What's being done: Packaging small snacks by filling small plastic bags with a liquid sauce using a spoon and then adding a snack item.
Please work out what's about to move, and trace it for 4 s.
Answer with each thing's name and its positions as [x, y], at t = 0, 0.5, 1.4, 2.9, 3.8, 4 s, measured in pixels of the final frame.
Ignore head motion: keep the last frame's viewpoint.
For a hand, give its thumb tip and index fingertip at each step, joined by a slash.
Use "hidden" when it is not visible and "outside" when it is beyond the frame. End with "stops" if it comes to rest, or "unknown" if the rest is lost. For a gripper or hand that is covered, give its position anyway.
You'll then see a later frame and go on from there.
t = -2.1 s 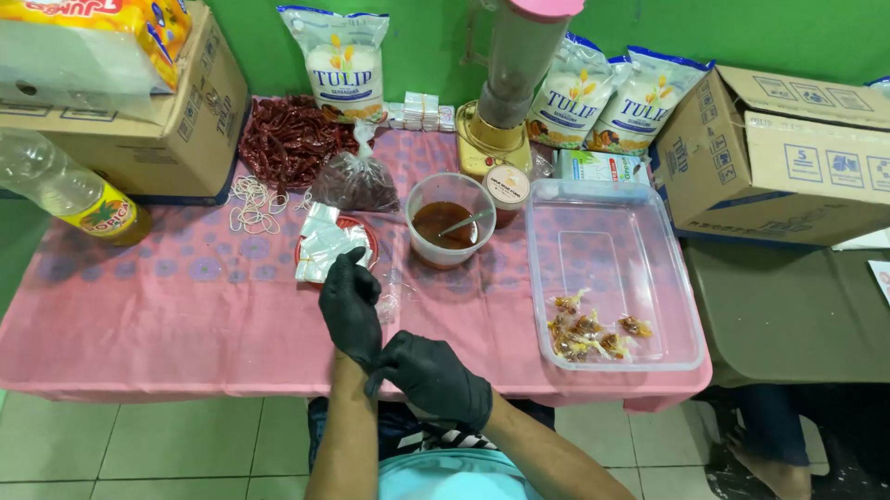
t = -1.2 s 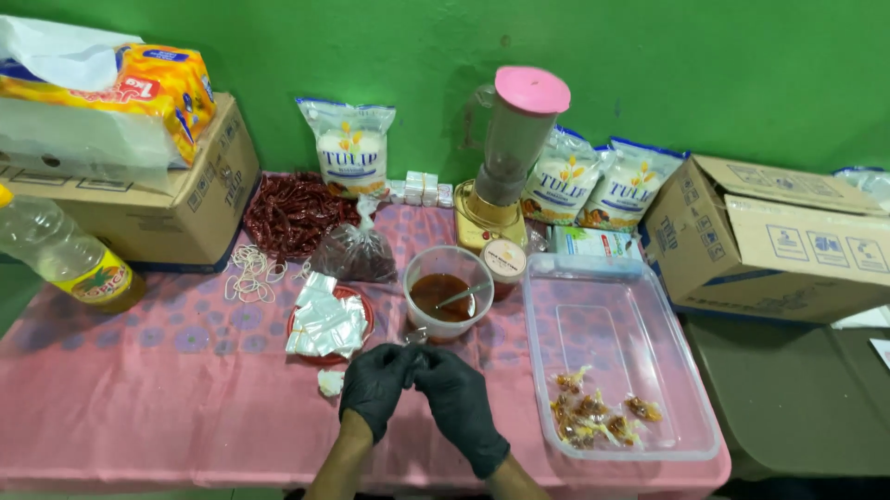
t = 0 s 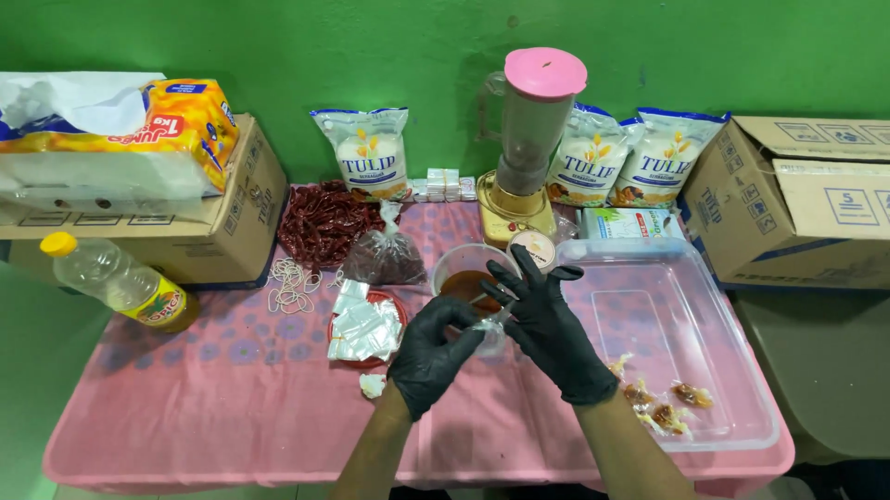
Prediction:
small clear plastic bag: [488, 335] [507, 351] [475, 318] [460, 285] stops
metal spoon: [480, 297] [480, 297] hidden [487, 294] [491, 295] [499, 292]
left hand: [481, 327]/[476, 321] [497, 338]/[507, 321] [470, 302]/[457, 306] [451, 273]/[450, 272] [446, 270]/[448, 266] [448, 269]/[447, 265]
right hand: [504, 304]/[500, 261] [515, 318]/[475, 306] [469, 302]/[476, 300] [494, 279]/[496, 276] [527, 282]/[525, 297] [543, 283]/[536, 290]

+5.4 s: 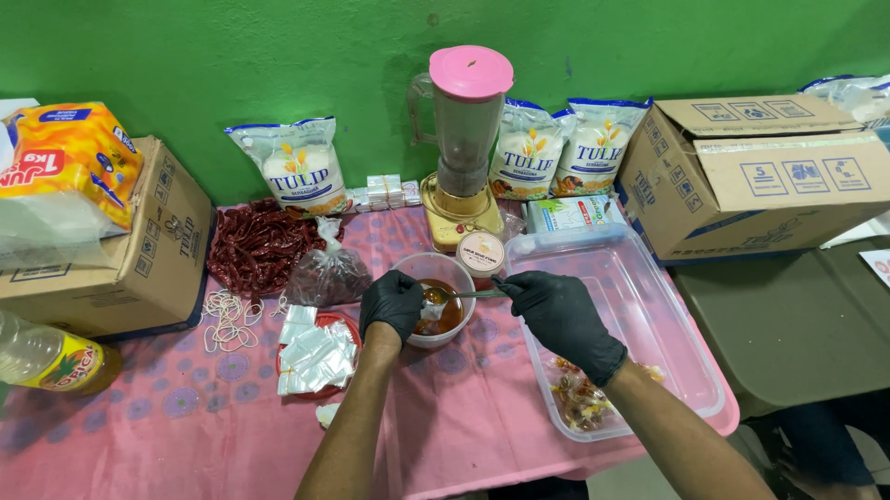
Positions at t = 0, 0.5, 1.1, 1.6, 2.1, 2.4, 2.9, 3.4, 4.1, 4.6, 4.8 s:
small clear plastic bag: [431, 308] [426, 297] [417, 294] [409, 295] [405, 291] [407, 292] [406, 295] [423, 300] [420, 296] [421, 296] [439, 300]
metal spoon: [466, 294] [451, 300] [470, 289] [438, 306] [456, 304] [459, 301] [471, 296] [469, 280] [476, 279] [458, 306] [458, 306]
left hand: [414, 285]/[417, 289] [410, 286]/[411, 287] [399, 284]/[399, 286] [389, 285]/[391, 289] [385, 281]/[385, 284] [389, 281]/[388, 285] [388, 283]/[388, 289] [405, 285]/[406, 287] [400, 282]/[403, 287] [407, 289]/[408, 291] [424, 290]/[424, 290]
right hand: [509, 283]/[508, 290] [470, 304]/[470, 301] [501, 294]/[498, 290] [442, 307]/[443, 301] [494, 296]/[483, 292] [499, 291]/[490, 287] [522, 287]/[509, 286] [515, 268]/[503, 269] [523, 293]/[516, 286] [492, 295]/[491, 263] [428, 335]/[448, 261]

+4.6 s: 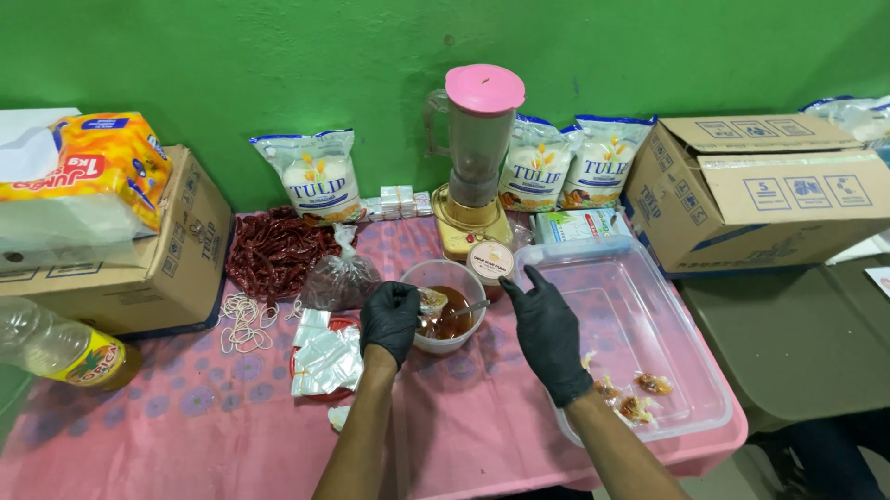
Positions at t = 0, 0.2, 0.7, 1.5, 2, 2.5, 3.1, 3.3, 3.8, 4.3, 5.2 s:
small clear plastic bag: [431, 301] [450, 304] [439, 293] [445, 295] [450, 299] [448, 297] [451, 301] [451, 295] [450, 308] [449, 298] [452, 300]
left hand: [418, 294]/[419, 296] [434, 294]/[434, 295] [448, 314]/[433, 275] [441, 297]/[437, 289] [448, 298]/[443, 293] [448, 298]/[439, 290] [444, 298]/[440, 293] [445, 296]/[441, 290] [448, 295]/[444, 296] [454, 296]/[448, 294] [441, 300]/[440, 287]
right hand: [501, 301]/[501, 269] [439, 337]/[459, 266] [436, 300]/[443, 294] [439, 271]/[444, 261] [435, 283]/[446, 272] [439, 268]/[442, 269] [445, 278]/[449, 269] [447, 257]/[451, 256] [439, 273]/[445, 261] [433, 297]/[437, 259] [449, 275]/[453, 267]

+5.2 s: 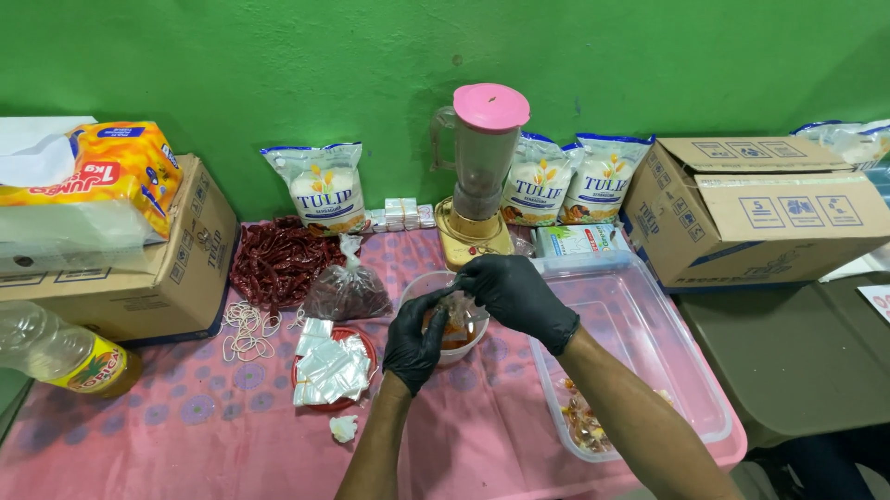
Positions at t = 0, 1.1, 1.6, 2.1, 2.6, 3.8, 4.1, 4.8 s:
small clear plastic bag: [458, 310] [459, 303] [467, 323] [456, 325] [467, 320] [467, 319] [468, 331] [456, 314]
left hand: [446, 309]/[445, 297] [455, 299]/[453, 297] [462, 316]/[463, 317] [449, 306]/[460, 305] [464, 316]/[464, 310] [469, 315]/[467, 310] [470, 309]/[471, 315] [439, 296]/[440, 295]
right hand: [456, 284]/[460, 277] [452, 284]/[452, 261] [476, 308]/[470, 300] [467, 313]/[444, 301] [482, 307]/[475, 299] [479, 290]/[474, 289] [461, 294]/[462, 289] [439, 287]/[436, 281]

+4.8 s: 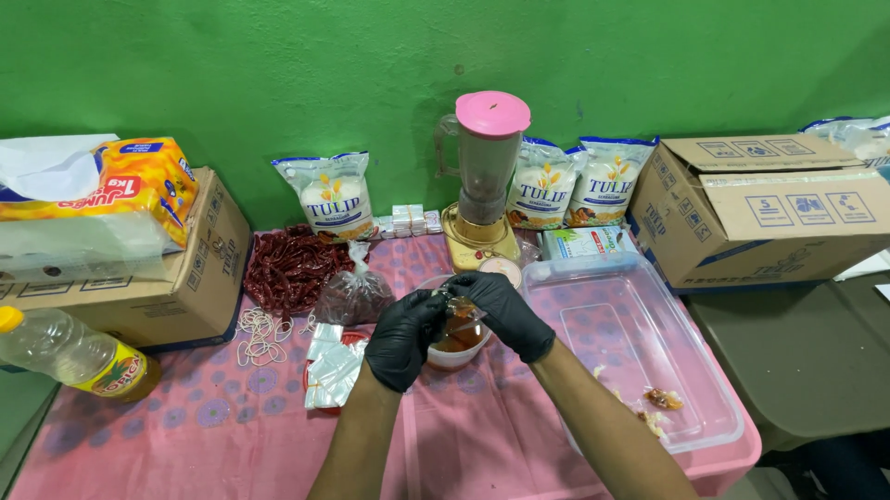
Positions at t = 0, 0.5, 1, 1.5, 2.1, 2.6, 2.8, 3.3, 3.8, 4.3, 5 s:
small clear plastic bag: [460, 317] [447, 311] [443, 311] [439, 318] [435, 324] [436, 338] [436, 341] [448, 363] [453, 371] [450, 358] [454, 364]
left hand: [443, 299]/[444, 298] [435, 297]/[433, 298] [431, 302]/[422, 306] [425, 304]/[418, 309] [432, 319]/[426, 317] [436, 331]/[430, 331] [428, 332]/[423, 336] [444, 349]/[445, 347] [450, 356]/[451, 363] [449, 349]/[450, 353] [452, 354]/[456, 352]
right hand: [443, 290]/[440, 284] [430, 317]/[429, 311] [428, 333]/[426, 336] [423, 336]/[430, 329] [433, 330]/[438, 330] [440, 344]/[443, 346] [453, 329]/[455, 325] [450, 346]/[453, 344] [454, 349]/[457, 351] [461, 346]/[464, 352] [463, 351]/[463, 352]

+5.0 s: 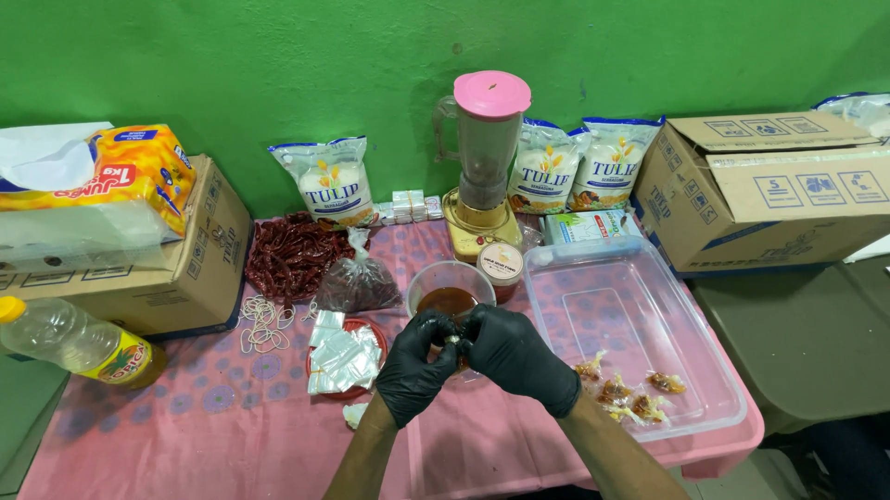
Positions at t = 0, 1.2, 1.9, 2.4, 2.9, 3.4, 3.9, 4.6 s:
small clear plastic bag: [456, 350] [461, 354] [458, 303] [462, 310] stops
left hand: [453, 341]/[457, 338] [457, 343]/[461, 344] [449, 279]/[448, 272] [462, 289]/[459, 287] [460, 286]/[458, 285] [459, 288]/[456, 285] [452, 288]/[450, 282] [460, 290]/[459, 284]
right hand: [465, 338]/[465, 338] [468, 330]/[470, 335] [450, 269]/[458, 266] [461, 292]/[467, 291] [462, 289]/[464, 289] [454, 283]/[469, 294] [452, 279]/[459, 282] [451, 295]/[460, 292]

